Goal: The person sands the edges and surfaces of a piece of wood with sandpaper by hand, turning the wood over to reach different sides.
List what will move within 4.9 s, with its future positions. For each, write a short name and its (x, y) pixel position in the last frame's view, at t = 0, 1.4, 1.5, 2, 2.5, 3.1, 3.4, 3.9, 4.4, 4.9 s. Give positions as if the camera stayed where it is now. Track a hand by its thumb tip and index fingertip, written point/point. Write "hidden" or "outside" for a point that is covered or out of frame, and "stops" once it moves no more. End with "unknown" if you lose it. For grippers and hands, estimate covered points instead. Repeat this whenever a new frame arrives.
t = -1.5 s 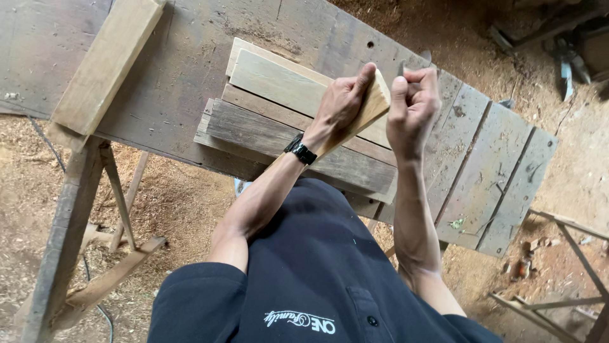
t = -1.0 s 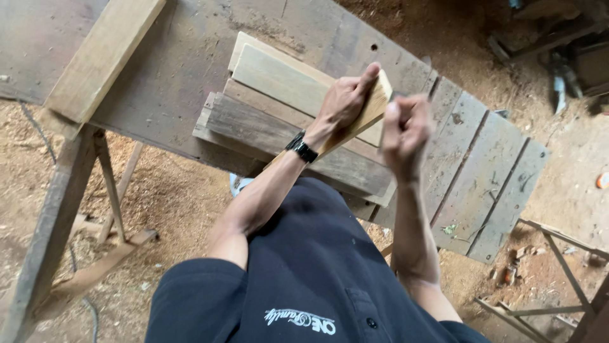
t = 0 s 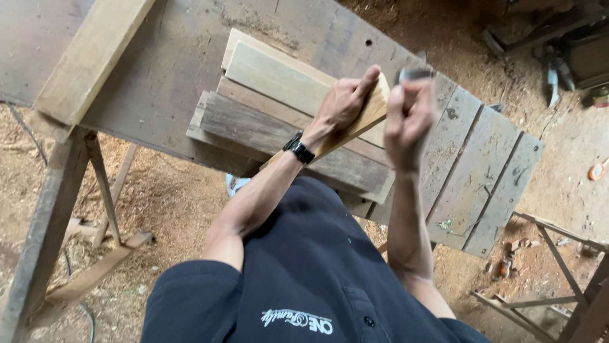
gray sandpaper sheet: (411, 82) (407, 84) (407, 99) (408, 93) (405, 84) (409, 78) (403, 94) (405, 83) (403, 82) (397, 99)
left hand: (371, 73)/(360, 108) (378, 76)/(369, 110) (372, 71)/(368, 105) (377, 70)/(371, 103) (379, 70)/(364, 105) (376, 64)/(364, 101) (370, 62)/(362, 99) stops
right hand: (397, 98)/(399, 100) (403, 88)/(406, 99) (401, 103)/(403, 109) (409, 91)/(414, 95) (409, 75)/(415, 81) (412, 77)/(414, 87) (408, 88)/(413, 92) (408, 79)/(413, 86) (407, 74)/(412, 79) (405, 84)/(409, 87)

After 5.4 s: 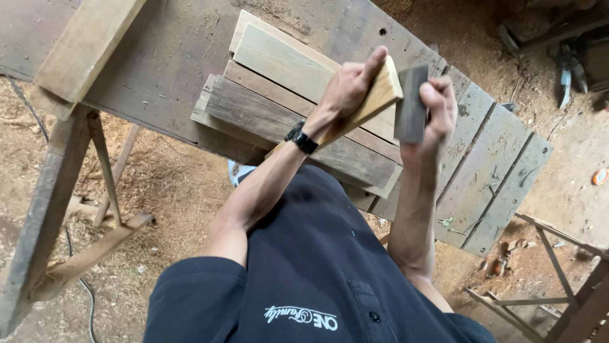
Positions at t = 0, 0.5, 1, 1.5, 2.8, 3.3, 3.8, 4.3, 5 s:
gray sandpaper sheet: (411, 103) (410, 106) (393, 114) (402, 83) (393, 69) (390, 69) (398, 69) (398, 79) (397, 64)
left hand: (376, 59)/(368, 96) (370, 61)/(354, 96) (370, 60)/(357, 97) (368, 58)/(360, 95) (363, 62)/(363, 92) (365, 63)/(357, 99) (366, 59)/(357, 94) (365, 63)/(357, 97) (370, 56)/(358, 92)
right hand: (430, 88)/(431, 87) (438, 112)/(435, 104) (414, 117)/(414, 97) (393, 111)/(400, 90) (381, 105)/(381, 86) (385, 100)/(383, 81) (389, 97)/(387, 75) (392, 100)/(390, 80) (394, 97)/(393, 75)

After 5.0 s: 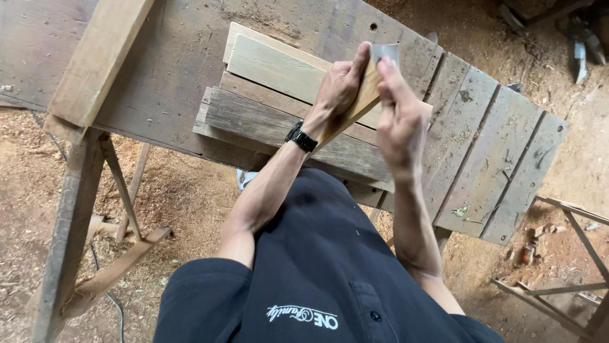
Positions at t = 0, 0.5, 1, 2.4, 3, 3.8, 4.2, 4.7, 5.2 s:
light wooden plank: (356, 106) (358, 102) (348, 106) (346, 105) (354, 98) (349, 103) (349, 105) (353, 104) (343, 111)
gray sandpaper sheet: (386, 60) (388, 62) (390, 84) (384, 70) (389, 80) (396, 74) (394, 64) (398, 66) (393, 89)
left hand: (361, 54)/(353, 90) (362, 51)/(355, 89) (354, 52)/(353, 87) (349, 51)/(347, 86) (357, 42)/(349, 82) (353, 51)/(350, 86) (353, 53)/(345, 87) (358, 51)/(348, 87) (351, 52)/(348, 88)
right hand: (387, 93)/(383, 71) (387, 92)/(383, 67) (379, 105)/(375, 83) (391, 88)/(379, 77) (396, 86)/(389, 68) (383, 95)/(386, 71) (375, 96)/(378, 71) (382, 90)/(384, 66) (375, 105)/(375, 80)

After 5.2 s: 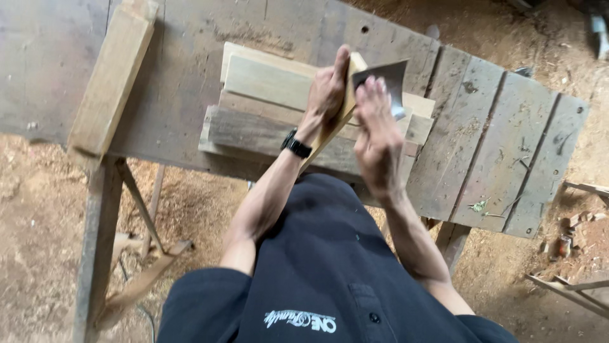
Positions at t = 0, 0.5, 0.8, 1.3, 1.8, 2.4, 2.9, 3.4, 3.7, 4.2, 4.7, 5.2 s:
light wooden plank: (340, 112) (347, 113) (343, 105) (353, 103) (349, 102) (345, 103) (348, 99) (347, 98) (349, 97) (342, 102) (346, 103) (348, 100)
gray sandpaper sheet: (383, 87) (382, 67) (380, 76) (384, 59) (380, 55) (377, 51) (380, 53) (382, 63) (381, 42) (374, 45) (380, 52) (383, 54)
right hand: (367, 105)/(363, 80) (369, 86)/(367, 62) (366, 99)/(364, 78) (373, 92)/(371, 70) (368, 86)/(366, 61) (366, 90)/(362, 65) (366, 79)/(362, 57) (370, 85)/(368, 62) (374, 77)/(370, 55) (367, 85)/(359, 70) (368, 85)/(362, 69) (370, 83)/(363, 65)

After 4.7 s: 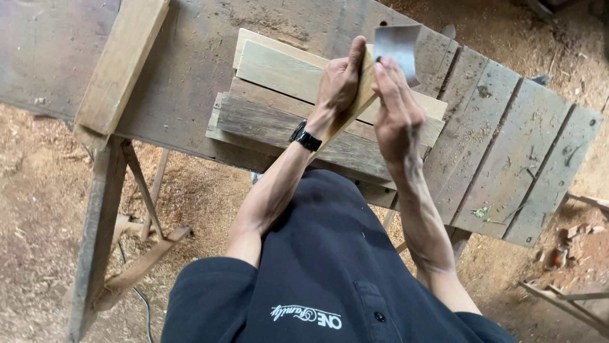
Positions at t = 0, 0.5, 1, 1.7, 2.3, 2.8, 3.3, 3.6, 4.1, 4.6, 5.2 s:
gray sandpaper sheet: (397, 52) (400, 55) (399, 49) (395, 44) (388, 36) (390, 54) (388, 60) (389, 56) (387, 45) (392, 54) (392, 52)
left hand: (356, 50)/(350, 84) (357, 45)/(349, 81) (357, 47)/(349, 81) (356, 47)/(351, 82) (352, 42)/(351, 79) (358, 48)/(350, 84) (348, 44)/(342, 80) (349, 45)/(352, 81) (360, 50)/(363, 84) (354, 43)/(351, 80) (356, 44)/(349, 81)

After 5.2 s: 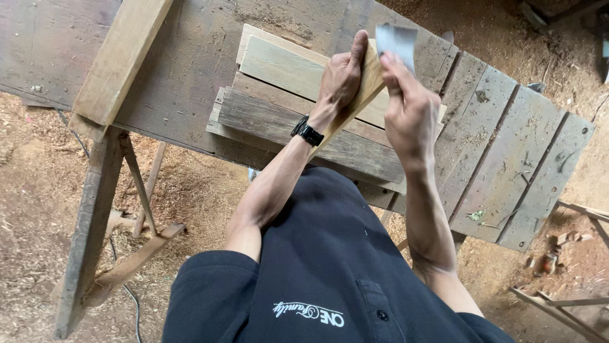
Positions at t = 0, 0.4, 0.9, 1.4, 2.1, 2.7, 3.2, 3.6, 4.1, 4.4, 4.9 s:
light wooden plank: (361, 97) (355, 98) (346, 98) (343, 97) (351, 110) (352, 114) (354, 124) (361, 121) (395, 117) (435, 108) (409, 117)
gray sandpaper sheet: (397, 49) (391, 42) (420, 104) (410, 112) (396, 140) (389, 145) (376, 163) (373, 159) (406, 156) (470, 142) (426, 148)
left hand: (360, 41)/(353, 78) (353, 43)/(348, 78) (341, 44)/(334, 78) (336, 45)/(332, 79) (342, 77)/(345, 100) (346, 78)/(347, 100) (375, 96)/(366, 105) (368, 86)/(377, 100) (352, 156)/(346, 127) (327, 143)/(331, 129) (353, 147)/(364, 93)
right hand: (393, 79)/(382, 59) (390, 84)/(383, 64) (441, 106)/(441, 93) (423, 115)/(417, 112) (401, 136)/(407, 110) (400, 134)/(393, 117) (385, 137)/(385, 126) (392, 131)/(390, 115) (434, 126)/(432, 122) (515, 119)/(508, 113) (467, 132)/(464, 124)

